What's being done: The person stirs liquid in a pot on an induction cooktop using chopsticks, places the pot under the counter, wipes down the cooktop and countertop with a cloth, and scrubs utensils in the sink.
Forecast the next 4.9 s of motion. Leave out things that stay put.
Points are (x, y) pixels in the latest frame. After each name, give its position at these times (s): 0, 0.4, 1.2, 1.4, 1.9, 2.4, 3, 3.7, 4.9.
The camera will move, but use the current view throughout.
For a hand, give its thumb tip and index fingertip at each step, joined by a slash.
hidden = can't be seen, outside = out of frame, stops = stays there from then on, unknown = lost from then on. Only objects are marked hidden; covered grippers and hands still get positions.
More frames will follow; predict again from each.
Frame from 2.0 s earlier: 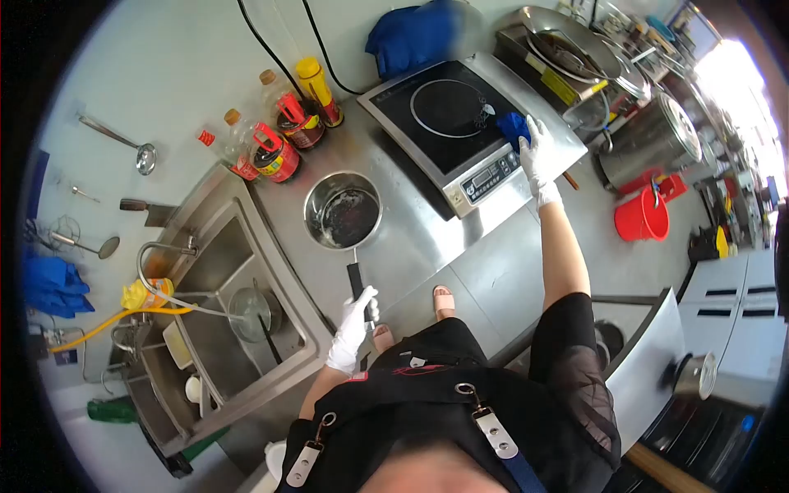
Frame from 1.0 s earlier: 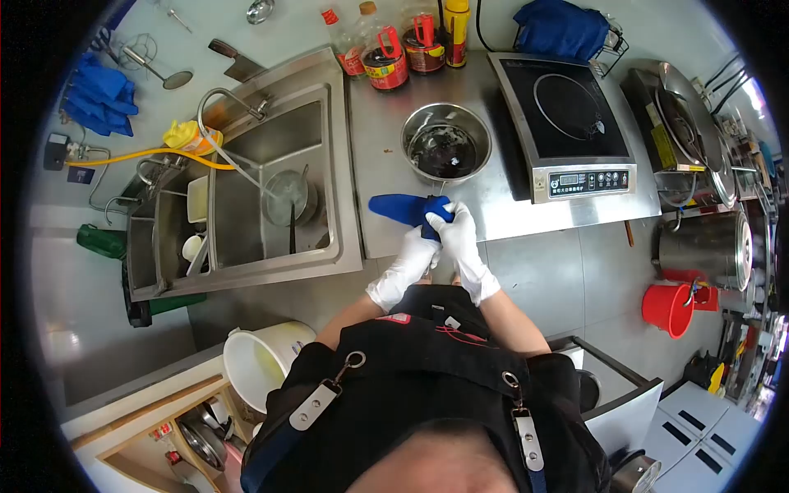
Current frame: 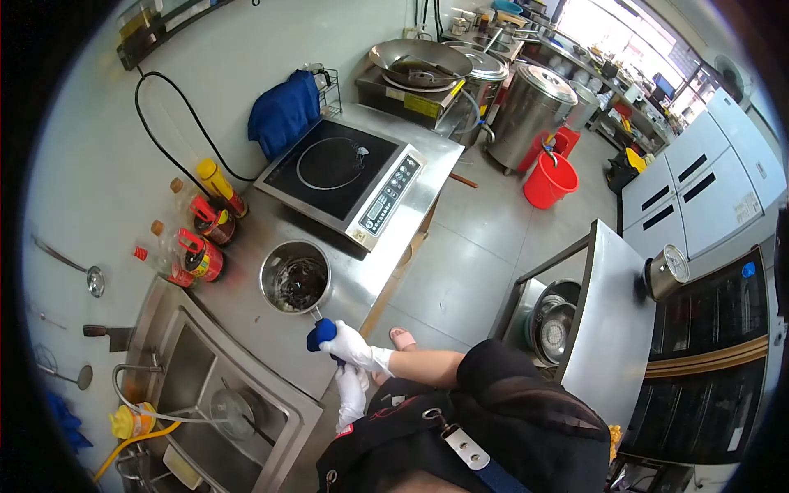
small blue wiping cloth: (322, 335) (326, 340) (328, 335) (331, 340) (344, 348) (352, 346) (374, 360) (354, 326) (292, 233)
left hand: (350, 359)/(354, 367) (353, 361)/(358, 361) (355, 357)/(362, 364) (353, 356)/(359, 364) (317, 349)/(329, 358) (332, 312)/(345, 315) (333, 312)/(344, 313) (315, 310)/(338, 309) (305, 333)/(311, 344)
right hand: (323, 345)/(333, 333) (324, 343)/(331, 340) (316, 328)/(322, 332) (322, 341)/(328, 343) (332, 346)/(335, 343) (339, 344)/(341, 340) (358, 360)/(365, 357) (341, 298)/(344, 301) (287, 238)/(284, 234)

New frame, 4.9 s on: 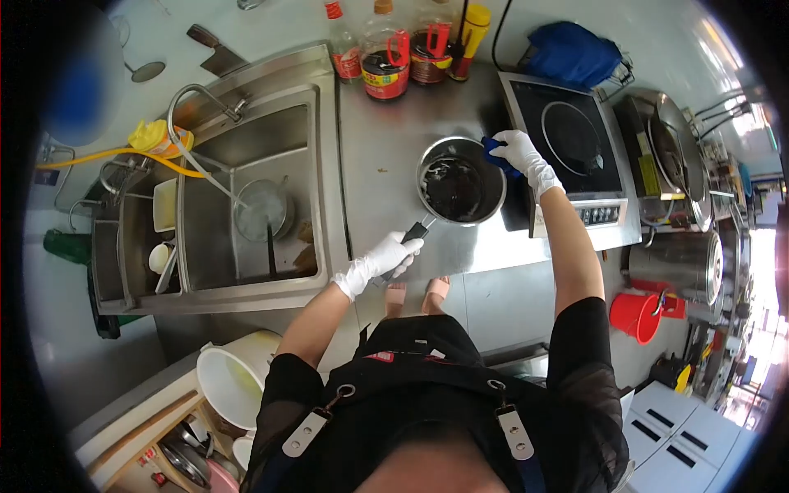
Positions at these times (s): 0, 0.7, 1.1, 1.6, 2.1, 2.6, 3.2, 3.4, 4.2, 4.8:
steel saucepan with black handle: (460, 182) (458, 164) (459, 175) (455, 175) (445, 164) (484, 152) (467, 162) (447, 175) (436, 176) (460, 168)
small blue wiping cloth: (498, 153) (400, 190) (436, 212) (528, 271) (550, 209) (632, 206) (606, 124) (599, 106) (579, 205) (513, 100)
left hand: (421, 242)/(414, 253) (420, 234)/(414, 245) (422, 236)/(417, 247) (421, 236)/(417, 248) (413, 237)/(411, 251) (476, 235)/(478, 251) (488, 252)/(490, 265) (480, 267)/(483, 279) (469, 271)/(476, 282) (491, 256)/(497, 268)
right hand: (491, 152)/(490, 144) (412, 201)/(412, 199) (449, 238)/(447, 235) (540, 273)/(546, 259) (551, 221)/(565, 201) (632, 211)/(636, 206) (600, 121)/(606, 109) (581, 89)/(584, 82) (591, 206)/(584, 193) (521, 102)/(514, 90)

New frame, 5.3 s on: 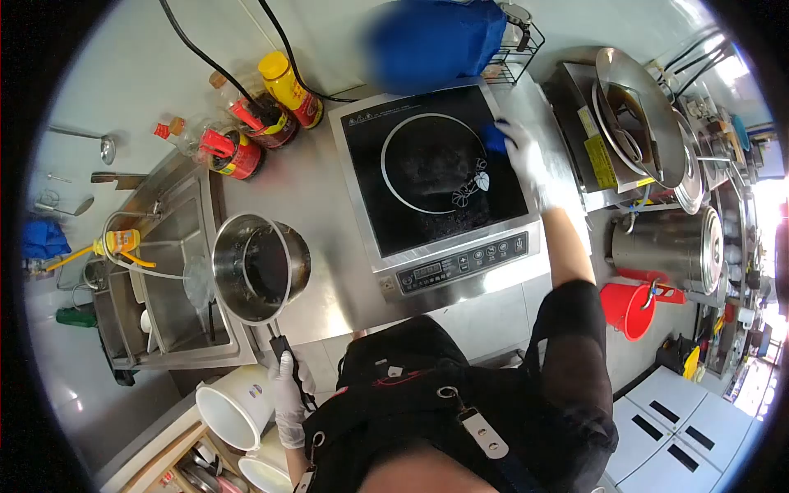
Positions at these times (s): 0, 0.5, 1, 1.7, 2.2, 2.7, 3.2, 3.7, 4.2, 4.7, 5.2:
steel saucepan with black handle: (259, 269) (246, 278) (260, 270) (270, 254) (280, 241) (286, 203) (333, 172) (270, 244) (151, 344) (151, 359) (153, 354)
small blue wiping cloth: (494, 137) (477, 135) (513, 165) (515, 165) (503, 145) (481, 181) (428, 276) (482, 216) (457, 208) stops
left hand: (284, 352)/(297, 359) (274, 358)/(286, 365) (280, 352)/(293, 360) (286, 341)/(298, 349) (290, 332)/(302, 339) (293, 303)/(307, 318) (336, 257)/(346, 273) (296, 312)/(309, 327) (183, 389)/(189, 395) (172, 404)/(180, 409) (173, 398)/(180, 404)
right hand: (505, 141)/(498, 125) (488, 145)/(480, 126) (528, 176)/(523, 160) (540, 174)/(531, 164) (512, 148)/(505, 137) (486, 194)/(476, 176) (432, 282)/(417, 264) (489, 222)/(496, 203) (158, 238)/(161, 230) (154, 207)/(156, 215) (151, 205)/(154, 206)

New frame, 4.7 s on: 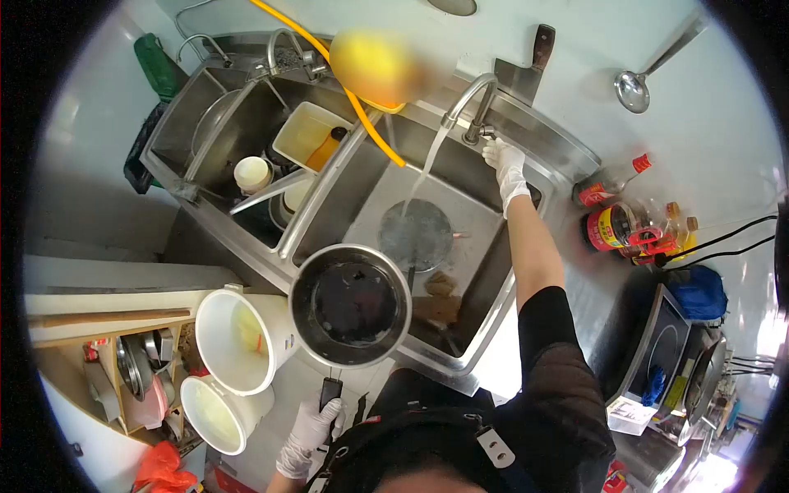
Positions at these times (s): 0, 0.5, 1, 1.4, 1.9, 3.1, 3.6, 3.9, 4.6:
steel saucepan with black handle: (350, 306) (349, 296) (539, 361) (614, 452) (579, 477) (574, 391) (566, 375) stops
glass pot lid with black handle: hidden hidden hidden (564, 388) (564, 388) (551, 398) (571, 408) (571, 388) (571, 386)
left hand: (341, 400)/(341, 410) (337, 386)/(338, 396) (439, 409)/(427, 415) (553, 461)/(539, 464) (542, 477)/(541, 476) (550, 395)/(549, 393) (540, 384)/(538, 382) (554, 368)/(544, 368) (536, 385)/(532, 382)
right hand: (496, 136)/(488, 143) (488, 124)/(484, 127) (549, 389)/(538, 388) (526, 475)/(522, 472) (498, 473)/(497, 471) (542, 389)/(544, 389) (565, 401)/(566, 401) (570, 378)/(571, 379) (570, 377)/(574, 377)

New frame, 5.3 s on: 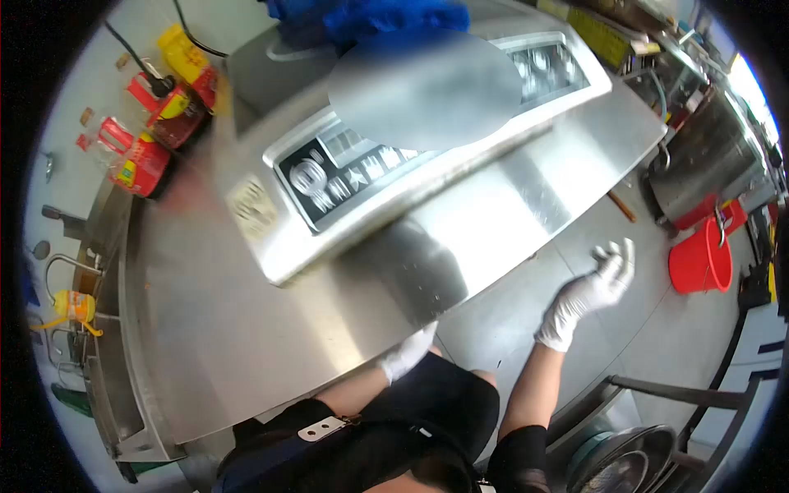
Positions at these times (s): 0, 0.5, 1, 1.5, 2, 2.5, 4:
small blue wiping cloth: (394, 17) (363, 25) outside (518, 24) (491, 18) (487, 25) (506, 26)
left hand: (441, 325)/(432, 315) (386, 459)/(387, 454) (155, 304)/(174, 317) (116, 208)/(142, 215) (149, 142)/(170, 152) (182, 159)/(213, 188) (238, 25)/(256, 60)
right hand: (614, 255)/(622, 241) outside outside outside (493, 8)/outside outside (519, 12)/(511, 7)

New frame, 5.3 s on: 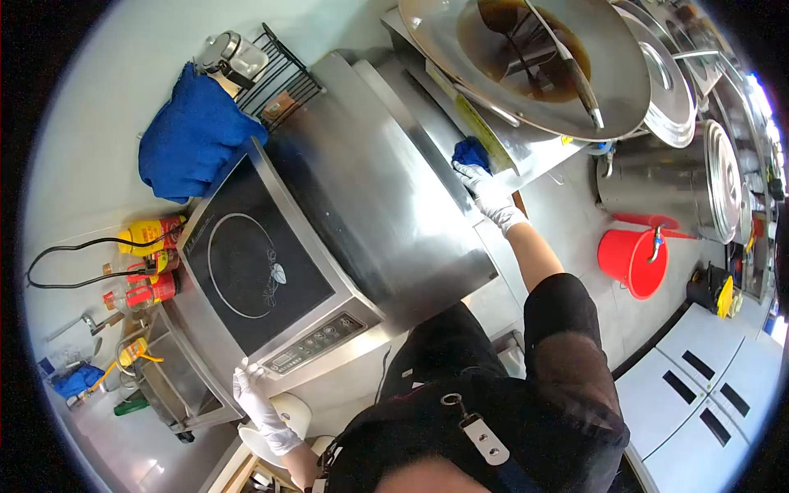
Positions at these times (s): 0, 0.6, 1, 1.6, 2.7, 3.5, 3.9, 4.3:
small blue wiping cloth: (471, 155) (503, 228) (352, 98) (346, 88) (319, 174) (353, 232) (367, 228) (383, 248)
left hand: (237, 369)/(244, 360) (227, 377)/(234, 367) (228, 379)/(234, 369) (240, 387)/(248, 381) (257, 401)/(263, 392) (275, 416)/(283, 406) stops
right hand: (463, 182)/(455, 168) (508, 211)/(500, 202) (340, 69)/(329, 51) (338, 85)/(320, 80) (317, 198)/(297, 196) (352, 242)/(336, 235) (349, 241)/(334, 231) (376, 254)/(353, 246)

